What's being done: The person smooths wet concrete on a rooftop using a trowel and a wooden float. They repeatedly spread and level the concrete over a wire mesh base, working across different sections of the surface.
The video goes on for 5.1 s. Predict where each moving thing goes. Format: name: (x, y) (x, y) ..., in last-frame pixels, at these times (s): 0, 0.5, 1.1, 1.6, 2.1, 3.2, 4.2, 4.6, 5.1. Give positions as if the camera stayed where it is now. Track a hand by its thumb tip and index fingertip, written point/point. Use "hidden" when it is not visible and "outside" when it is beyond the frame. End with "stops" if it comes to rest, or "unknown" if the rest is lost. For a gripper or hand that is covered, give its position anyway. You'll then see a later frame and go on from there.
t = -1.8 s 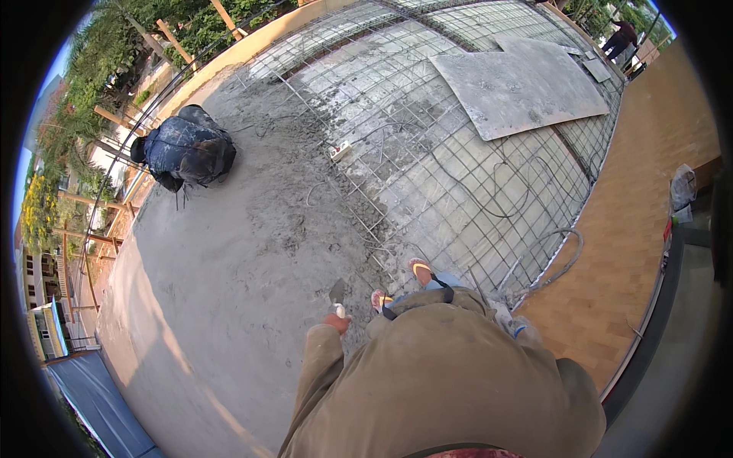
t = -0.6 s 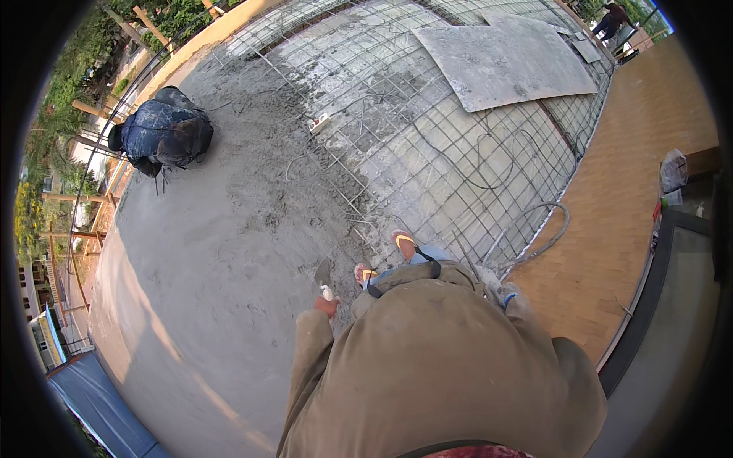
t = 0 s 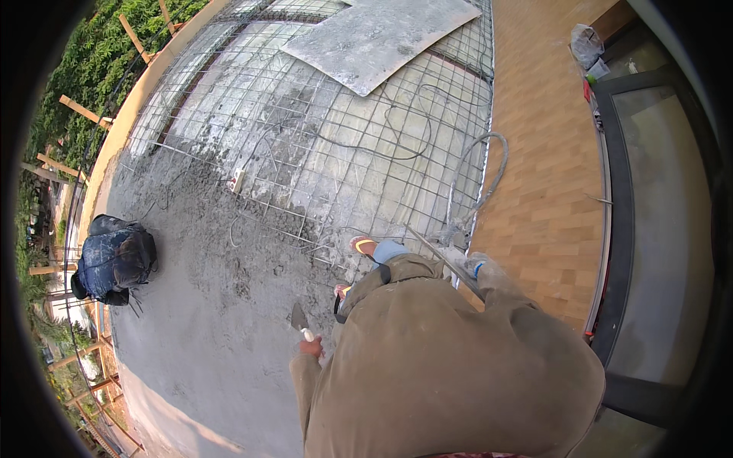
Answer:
pointed trowel with white handle: (302, 324) (304, 313) (303, 318) (302, 322) (302, 320) (304, 327) (265, 173) (243, 167) (206, 97)
long wooden float: (444, 260) (447, 259) (443, 261) (441, 263) (444, 260) (443, 237) (398, 118) (382, 119) (362, 93)
left hand: (320, 334)/(316, 343) (320, 327)/(312, 334) (318, 331)/(312, 338) (321, 333)/(316, 342) (321, 331)/(318, 342) (326, 337)/(324, 347) (287, 198)/(282, 212) (264, 184)/(257, 199) (221, 115)/(214, 127)
right hand: (460, 262)/(469, 265) (460, 264)/(469, 265) (459, 263)/(466, 265) (461, 270)/(468, 272) (460, 264)/(469, 265) (457, 242)/(468, 244) (408, 110)/(416, 114) (391, 115)/(399, 119) (381, 99)/(390, 104)

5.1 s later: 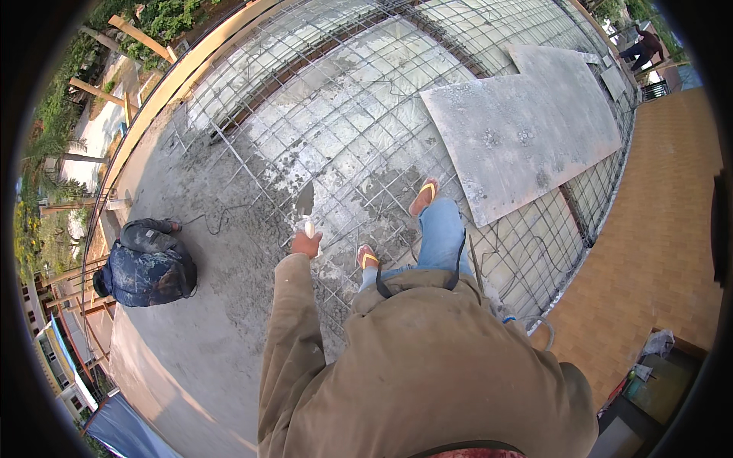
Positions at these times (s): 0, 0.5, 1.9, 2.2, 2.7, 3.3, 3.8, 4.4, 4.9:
pointed trowel with white handle: (307, 213) (344, 220) (336, 46) (335, 60) (343, 69) (355, 73) hidden hidden hidden
long wooden float: (481, 275) (498, 222) (361, 76) (363, 70) stops
large cement-stained board: (527, 140) (527, 140) (527, 140) (527, 140) (527, 140) (527, 140) (504, 138) (507, 134) (537, 121)
left hand: (321, 235)/(306, 237) (355, 248)/(340, 259) (344, 70)/(339, 77) (340, 80)/(333, 88) (337, 93)/(325, 92) (411, 121)/(403, 121) (412, 113)/(406, 123) (413, 115)/(412, 122) (479, 91)/(480, 95)
right hand: (492, 311)/(495, 314) (513, 235)/(517, 238) (359, 78)/(363, 86) (388, 104)/(394, 108) (454, 147)/(462, 157) (448, 184)/(448, 194) (453, 203)/(446, 201) (467, 197)/(463, 197) (530, 170)/(528, 170)

